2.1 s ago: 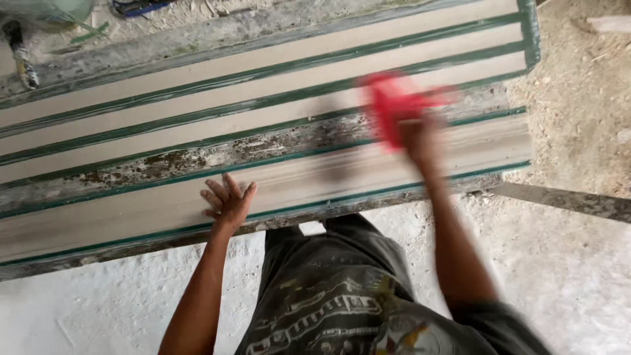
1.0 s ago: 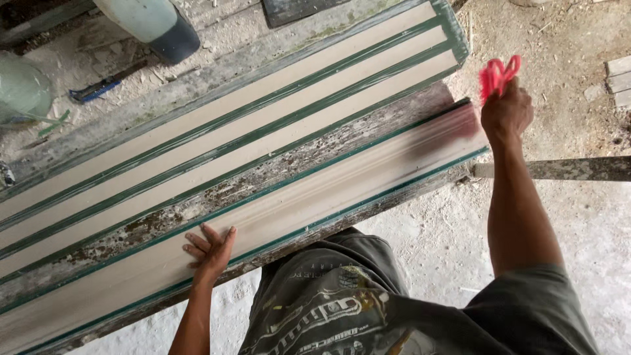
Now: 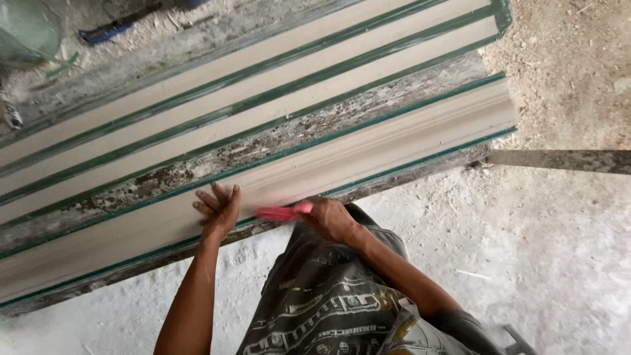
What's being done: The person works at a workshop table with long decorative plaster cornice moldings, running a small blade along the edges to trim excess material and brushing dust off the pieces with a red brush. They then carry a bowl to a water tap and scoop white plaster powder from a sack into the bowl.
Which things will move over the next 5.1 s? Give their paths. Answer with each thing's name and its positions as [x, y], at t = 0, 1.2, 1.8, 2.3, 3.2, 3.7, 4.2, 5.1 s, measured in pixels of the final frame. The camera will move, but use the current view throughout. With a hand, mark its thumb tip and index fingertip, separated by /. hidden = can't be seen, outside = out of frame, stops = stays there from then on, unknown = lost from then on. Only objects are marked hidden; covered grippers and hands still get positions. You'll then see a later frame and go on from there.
red hand brush: [283, 211] [500, 121] [493, 121] [394, 140] [475, 148] [388, 176] [187, 295] [58, 220]
left hand: [246, 200]/[219, 190] [343, 199]/[322, 184] [348, 198]/[326, 182] [296, 220]/[274, 216] [320, 196]/[302, 186] [318, 186]/[311, 172] [175, 308]/[181, 289] [57, 334]/[69, 327]
right hand: [324, 211]/[325, 206] [508, 130]/[501, 134] [523, 128]/[516, 128] [411, 150]/[413, 149] [504, 157]/[502, 156] [405, 172]/[403, 172] [188, 292]/[198, 284] [62, 222]/[75, 214]

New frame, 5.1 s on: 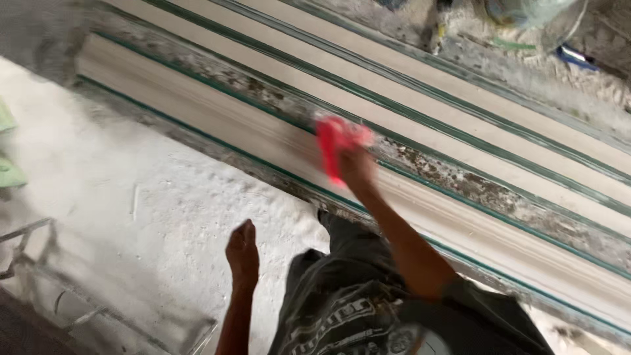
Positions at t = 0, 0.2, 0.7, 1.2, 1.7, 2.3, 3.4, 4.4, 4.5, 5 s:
red hand brush: [336, 144] [480, 211] [430, 195] [480, 217] outside outside outside [421, 50] outside outside
left hand: [251, 227]/[251, 224] [257, 202]/[255, 197] [274, 201]/[272, 194] [362, 229]/[356, 218] [402, 275]/[392, 263] [537, 295]/[524, 280] [522, 275]/[507, 256] [276, 255]/[275, 251] [248, 246]/[257, 246] [273, 132]/[277, 131]
right hand: [343, 151]/[349, 149] [464, 210]/[472, 199] [434, 216]/[433, 211] [496, 228]/[492, 221] outside outside [594, 318]/[583, 306] [481, 51]/[449, 50] outside/[498, 19] outside

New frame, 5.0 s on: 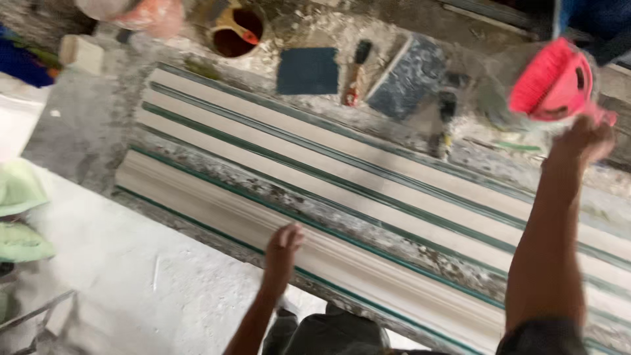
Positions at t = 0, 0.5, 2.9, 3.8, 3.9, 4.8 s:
red hand brush: [555, 83] [556, 105] stops
long teal-edged cornice mold with plaster: [350, 270] [350, 270] [322, 278] [317, 276] [330, 269] [343, 229]
left hand: [294, 232]/[298, 226] [312, 237]/[331, 244] unknown
right hand: [592, 107]/[584, 100] [334, 235]/[341, 215] [320, 278]/[308, 289] [273, 262]/[311, 240] [289, 263]/[311, 244] [333, 213]/[341, 204]

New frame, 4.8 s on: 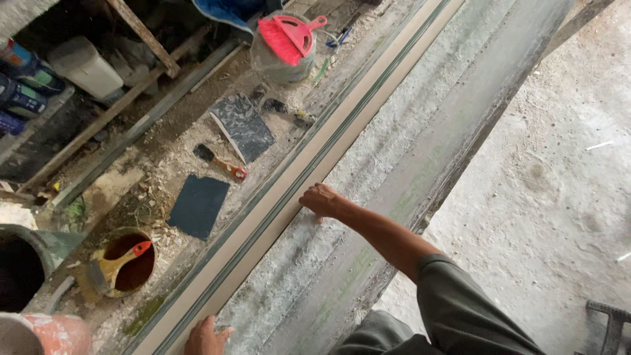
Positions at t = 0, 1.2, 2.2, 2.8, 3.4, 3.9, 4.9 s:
long teal-edged cornice mold with plaster: [330, 207] [335, 168] [335, 168] [335, 168] [335, 168] [335, 168] hidden
plaster-coated orange bucket: [41, 335] [41, 335] [78, 312] outside outside outside outside
left hand: [233, 328]/[212, 315] [248, 287]/[245, 279] outside outside outside outside outside
right hand: [315, 215]/[309, 205] [256, 261]/[230, 286] outside/[342, 344] outside outside outside outside

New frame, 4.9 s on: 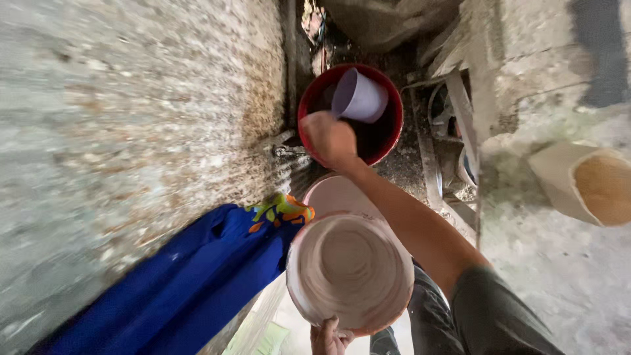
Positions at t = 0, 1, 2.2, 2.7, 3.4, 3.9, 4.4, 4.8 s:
plaster-coated orange bucket: [350, 273] [356, 267] [342, 231] [338, 218] [338, 258] [334, 261] [341, 263] [341, 271]
purple water dipper: [359, 97] [342, 116] [360, 116] [366, 155] [355, 233] [344, 266] [352, 178] [347, 133]
left hand: [335, 321]/[324, 299] [343, 309]/[333, 291] [335, 269]/[321, 256] [337, 244]/[320, 232] [339, 277]/[327, 265] [343, 287]/[332, 274] [342, 298]/[332, 287] [340, 308]/[333, 298]
right hand: [307, 132]/[309, 125] [358, 143]/[361, 137] [377, 131]/[387, 149] [382, 165]/[406, 171] [384, 240]/[398, 226] [385, 269]/[387, 261] [376, 196]/[385, 183] [339, 195]/[343, 185]

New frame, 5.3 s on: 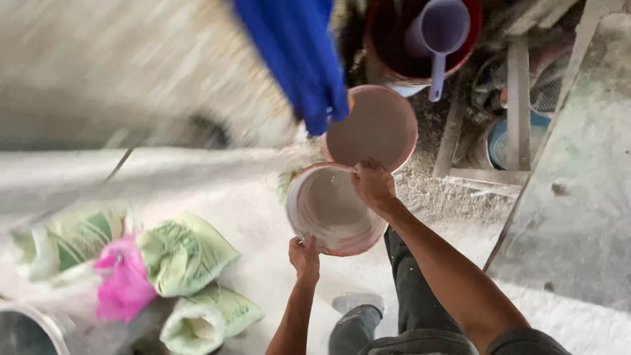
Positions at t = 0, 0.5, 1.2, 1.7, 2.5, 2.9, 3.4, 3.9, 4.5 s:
plaster-coated orange bucket: [336, 209] [251, 312] [216, 282] [210, 293] stops
open pale green sack of plaster powder: [205, 321] [205, 321] [205, 321] [205, 321] [187, 323] [179, 328] [187, 310] [200, 302] [206, 297]
left hand: [312, 237]/[305, 240] [269, 313]/[264, 313] [249, 285]/[251, 288] [244, 318]/[248, 309] [194, 338]/[192, 336] [182, 353]/[179, 352] [198, 331]/[198, 334] [213, 328]/[210, 323] [187, 324]/[200, 316]
right hand: [353, 173]/[359, 171] [282, 240]/[293, 233] [241, 237]/[248, 231] [206, 270]/[216, 264] [180, 313]/[179, 301] [155, 303]/[163, 299] [184, 292]/[182, 277] [195, 281]/[200, 284] [174, 304]/[178, 296]

